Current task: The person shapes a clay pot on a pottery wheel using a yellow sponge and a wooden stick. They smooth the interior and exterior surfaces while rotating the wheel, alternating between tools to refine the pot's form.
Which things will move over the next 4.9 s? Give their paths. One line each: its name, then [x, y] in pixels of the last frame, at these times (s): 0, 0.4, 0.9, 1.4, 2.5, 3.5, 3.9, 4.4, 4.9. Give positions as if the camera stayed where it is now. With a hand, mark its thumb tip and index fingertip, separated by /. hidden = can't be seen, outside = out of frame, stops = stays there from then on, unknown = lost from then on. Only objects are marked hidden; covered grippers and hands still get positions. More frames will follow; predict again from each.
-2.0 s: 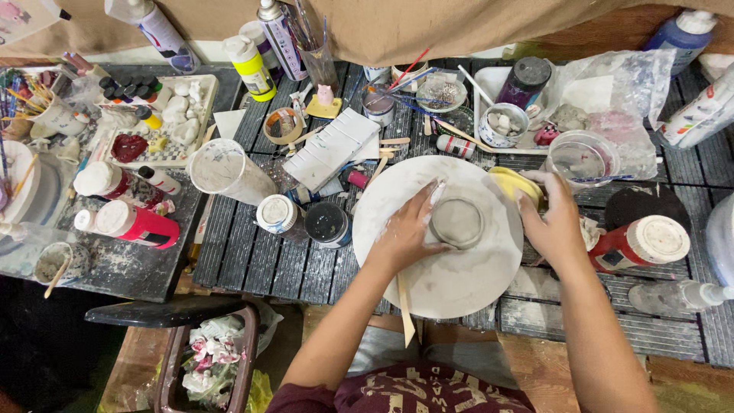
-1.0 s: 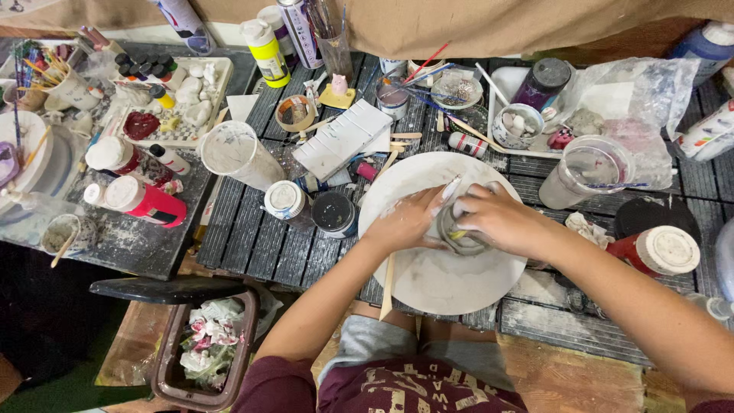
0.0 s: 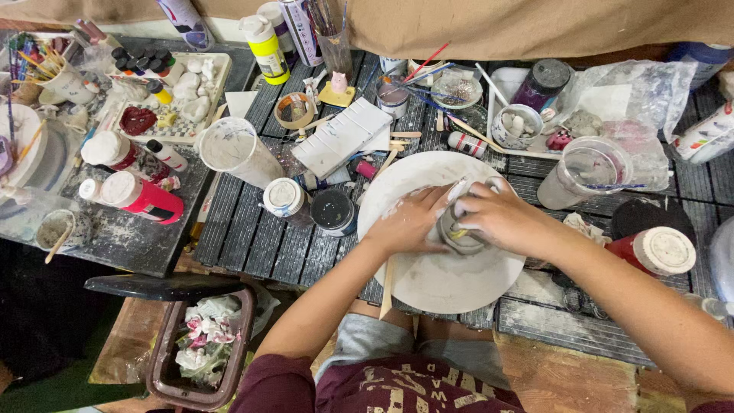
yellow round sponge: [460, 233] [466, 240] [466, 239] [463, 236] [464, 238] [493, 228] [465, 273] [486, 260] [529, 264]
wooden sculpting stick: [388, 286] [388, 286] [388, 286] [388, 286] [388, 286] [402, 306] [407, 312] [424, 317] hidden
left hand: [451, 253]/[456, 185] [454, 253]/[455, 182] [454, 253]/[454, 182] [455, 255]/[453, 180] [457, 257]/[455, 179] [395, 232]/[395, 199] [409, 243]/[409, 213] [416, 246]/[410, 217] [393, 220]/[395, 191]
right hand: [478, 236]/[460, 229] [485, 242]/[465, 238] [485, 238]/[467, 239] [483, 236]/[465, 235] [482, 242]/[464, 243] [507, 241]/[493, 224] [464, 283]/[464, 270] [475, 270]/[473, 259] [530, 274]/[529, 257]

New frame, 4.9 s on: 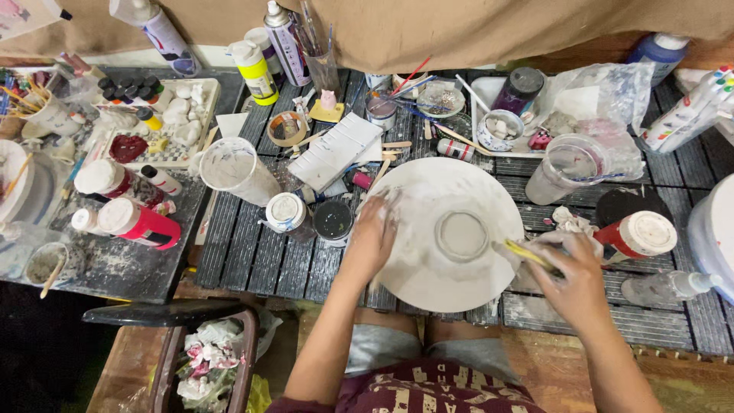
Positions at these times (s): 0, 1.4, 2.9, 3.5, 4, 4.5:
yellow round sponge: [526, 255] [507, 236] [532, 243] [449, 231] [437, 235] [451, 236]
small gray clay pot: [461, 235] [452, 248] [446, 250] stops
left hand: [394, 223]/[395, 195] [436, 226]/[442, 198] [441, 284]/[416, 228] [436, 282]/[410, 230] [435, 290]/[415, 237] [434, 288]/[400, 229]
right hand: [528, 264]/[526, 248] [498, 239]/[501, 222] [527, 251]/[540, 234] [447, 240]/[444, 223] [447, 248]/[437, 233] [449, 246]/[449, 230]

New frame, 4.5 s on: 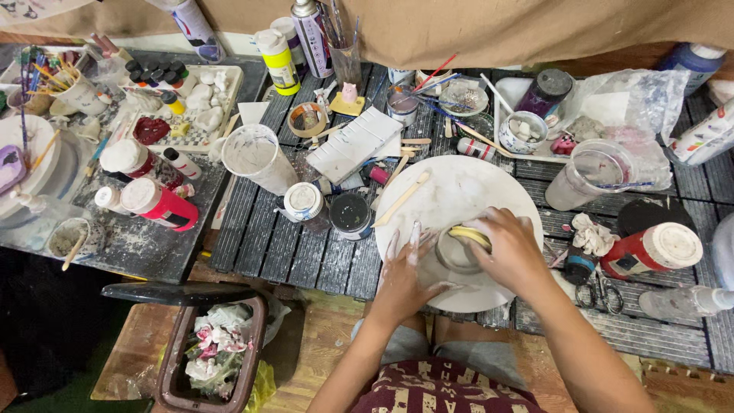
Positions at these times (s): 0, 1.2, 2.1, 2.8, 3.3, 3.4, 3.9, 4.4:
yellow round sponge: [469, 235] [466, 257] [471, 251] [466, 230] [528, 220] [553, 221] [491, 247] [460, 239]
left hand: [449, 286]/[418, 225] [451, 291]/[418, 226] [457, 292]/[424, 225] [464, 298]/[434, 229] [459, 286]/[429, 222] [451, 266]/[424, 216] [424, 237]/[419, 206] [427, 249]/[418, 214]
right hand: [466, 244]/[467, 229] [478, 263]/[459, 256] [479, 255]/[462, 248] [474, 243]/[462, 228] [533, 221]/[529, 204] [554, 211]/[549, 195] [485, 251]/[482, 242] [461, 252]/[455, 236]

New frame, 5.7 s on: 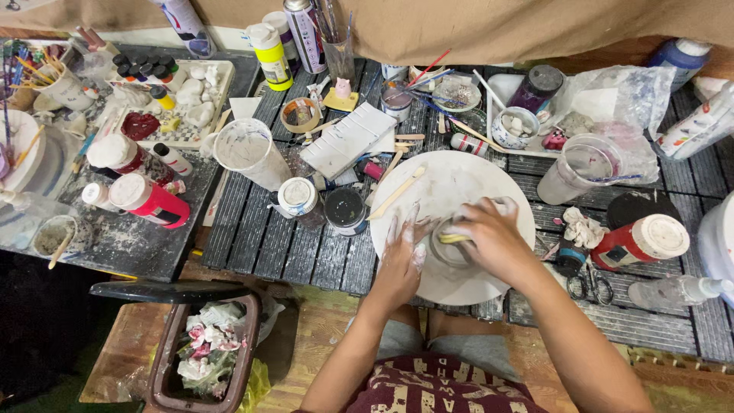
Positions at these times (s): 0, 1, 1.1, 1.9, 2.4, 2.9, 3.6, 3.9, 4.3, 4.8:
yellow round sponge: [454, 237] [494, 187] [494, 187] [514, 202] [517, 274] [530, 283] [446, 300] [474, 292] [469, 283] [482, 284]
white pottery wheel: [452, 227] [452, 227] [452, 227] [452, 227] [452, 242] [453, 258] [450, 249] [451, 240] stops
small gray clay pot: [453, 244] [453, 244] [453, 244] [453, 244] [464, 255] [467, 264] [464, 255] [466, 246] stops
wooden sculpting stick: [397, 194] [397, 194] [397, 194] [397, 194] [394, 223] [395, 237] [391, 235] stops
left hand: [422, 245]/[414, 208] [411, 255]/[396, 216] [410, 260]/[395, 223] [421, 270]/[416, 239] [434, 288]/[424, 257] [427, 294]/[420, 261] [431, 290]/[422, 255] [432, 288]/[422, 252] [437, 286]/[421, 248] [438, 285]/[424, 239]
right hand: [461, 249]/[446, 240] [441, 204]/[416, 187] [425, 206]/[402, 192] [527, 196]/[540, 184] [529, 256]/[544, 242] [529, 284]/[548, 256] [453, 302]/[447, 286] [485, 294]/[477, 281] [473, 291]/[468, 279] [486, 290]/[480, 282]

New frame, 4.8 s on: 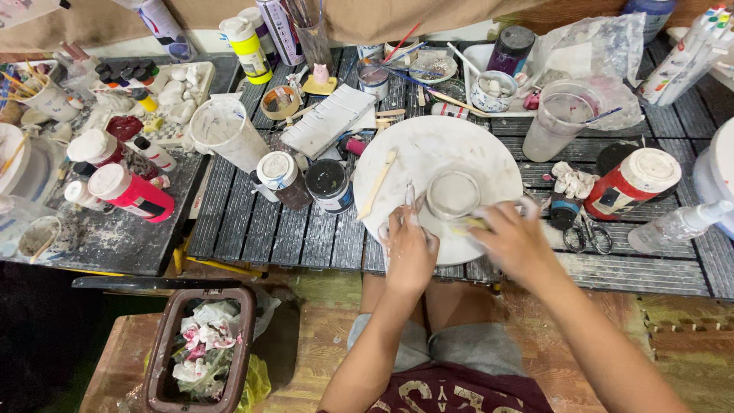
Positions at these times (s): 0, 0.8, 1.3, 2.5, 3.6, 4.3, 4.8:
yellow round sponge: [471, 227] [473, 222] [473, 221] [472, 224] [451, 182] [445, 177] [439, 177]
small gray clay pot: [453, 193] [452, 186] [444, 191] [436, 189] [441, 184] stops
wooden sculpting stick: [377, 185] [379, 171] [381, 158] [385, 145] [376, 155] stops
left hand: [429, 235]/[409, 189] [425, 226]/[417, 181] [406, 223]/[401, 171] [383, 207]/[377, 177] [409, 192]/[400, 153] stops
right hand: [478, 239]/[471, 230] [480, 234]/[466, 230] [472, 236]/[470, 231] [475, 237]/[462, 229] [452, 197]/[443, 182] [445, 192]/[445, 177] [447, 191]/[440, 176]

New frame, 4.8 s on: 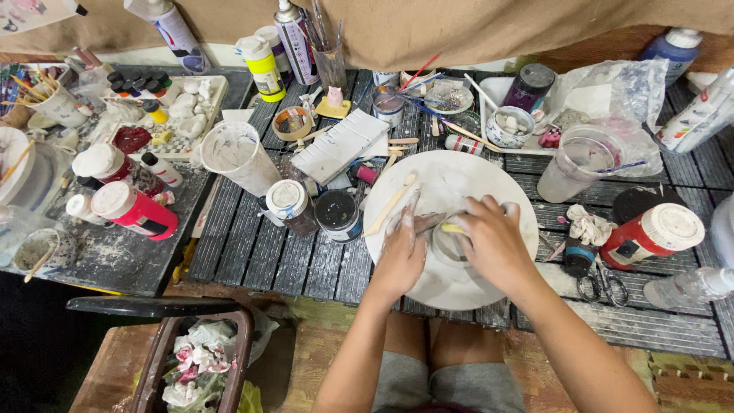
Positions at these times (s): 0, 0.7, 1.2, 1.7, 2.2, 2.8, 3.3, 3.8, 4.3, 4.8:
yellow round sponge: [454, 228] [464, 223] [446, 239] [458, 222] [507, 212] [479, 229] [460, 230] [473, 220] [559, 211] [502, 215]
left hand: [423, 240]/[413, 194] [421, 239]/[413, 193] [421, 240]/[412, 194] [421, 239]/[411, 197] [426, 239]/[417, 193] [432, 223]/[429, 187] [431, 226]/[428, 185] [438, 233]/[428, 195] [440, 217]/[443, 190] [446, 202]/[449, 182]
right hand: [461, 241]/[454, 225] [467, 237]/[465, 226] [465, 241]/[451, 231] [474, 233]/[464, 216] [501, 226]/[500, 206] [476, 238]/[470, 221] [463, 237]/[460, 222] [468, 229]/[476, 219] [551, 211]/[548, 188] [491, 217]/[496, 202]

